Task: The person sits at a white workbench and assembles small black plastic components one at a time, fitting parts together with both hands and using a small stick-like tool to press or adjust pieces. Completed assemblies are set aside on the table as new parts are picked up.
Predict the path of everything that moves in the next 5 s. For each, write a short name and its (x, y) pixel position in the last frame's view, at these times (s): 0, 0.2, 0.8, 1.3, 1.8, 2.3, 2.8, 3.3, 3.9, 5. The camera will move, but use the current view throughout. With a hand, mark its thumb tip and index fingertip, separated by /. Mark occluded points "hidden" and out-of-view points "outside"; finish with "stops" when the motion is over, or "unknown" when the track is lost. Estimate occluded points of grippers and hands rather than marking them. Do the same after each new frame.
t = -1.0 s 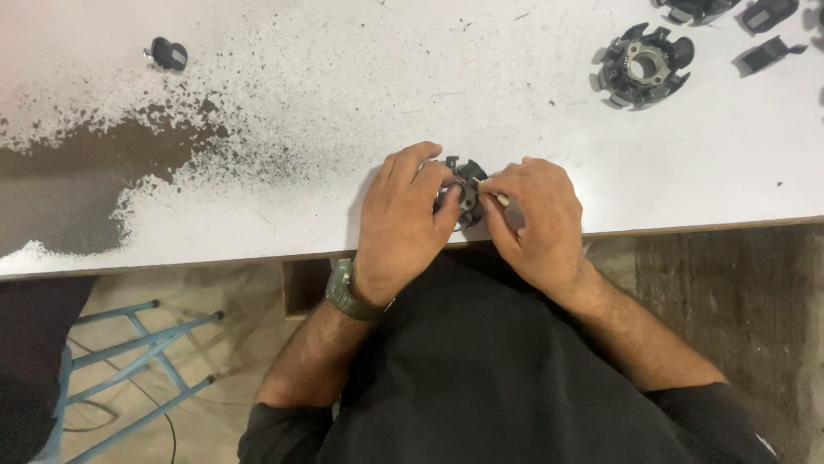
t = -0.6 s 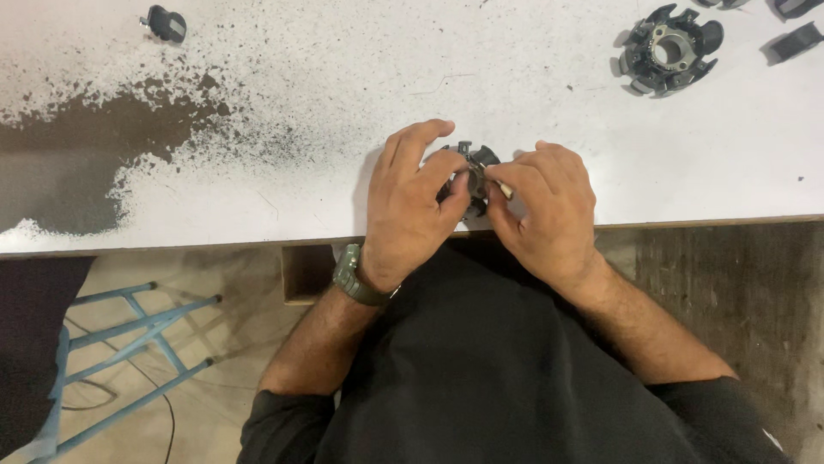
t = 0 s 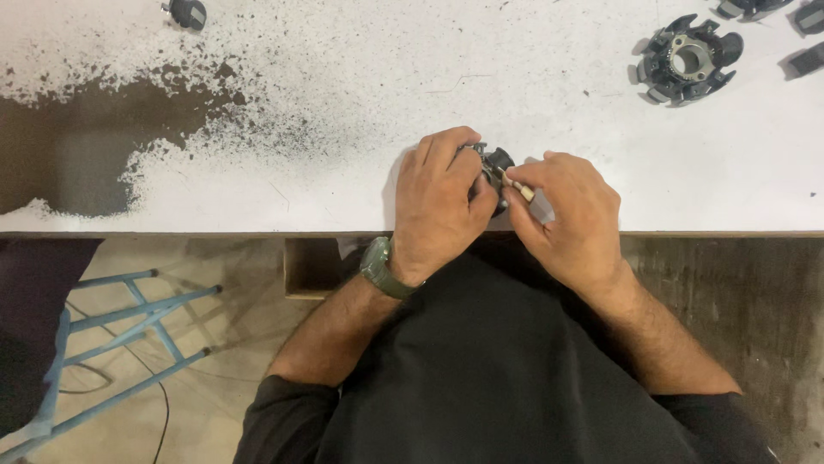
black stator ring with metal hub: (479, 179) (478, 179) (477, 184) (476, 188) (477, 194) (480, 197) (482, 196) (533, 186) (698, 45) outside
small cream-handled blade tool: (520, 188) (516, 188) (534, 175) (521, 178) (510, 193) (510, 198) (508, 200) (688, 159) (821, 18) hidden
left hand: (480, 179)/(477, 168) (477, 179)/(476, 169) (465, 176)/(459, 144) (466, 186)/(471, 177) (470, 176)/(469, 164) (465, 191)/(470, 172) (468, 195)/(471, 174) (555, 232)/(554, 132) (696, 100)/outside (582, 217)/(611, 142)
right hand: (508, 187)/(514, 173) (506, 185)/(510, 172) (521, 175)/(530, 164) (508, 179)/(513, 165) (498, 194)/(502, 181) (496, 195)/(499, 184) (493, 190)/(497, 185) (686, 164)/(706, 154) (816, 10)/outside outside

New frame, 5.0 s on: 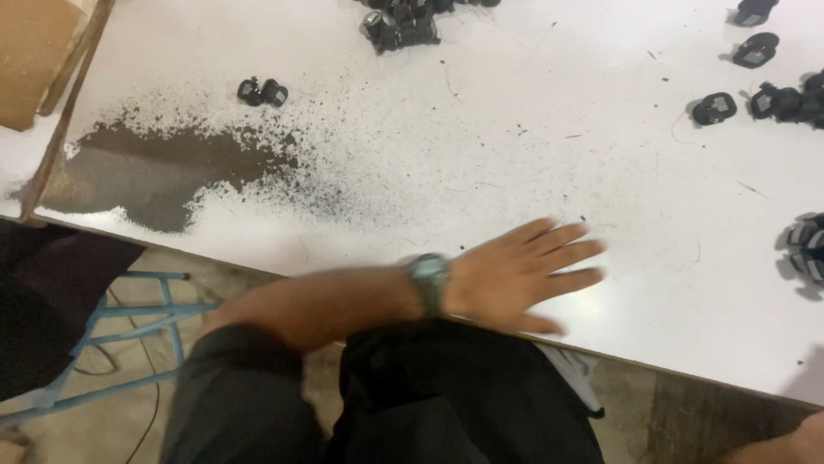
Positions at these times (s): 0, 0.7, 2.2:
small cream-handled blade tool: hidden (538, 275) (519, 287)
small black plastic bobbin: (250, 92) hidden (490, 297)
left hand: (562, 333)/(601, 270) (424, 210)/(422, 157) (476, 327)/(489, 305)
right hand: (822, 361)/outside (539, 282)/(543, 267) (496, 323)/(509, 296)

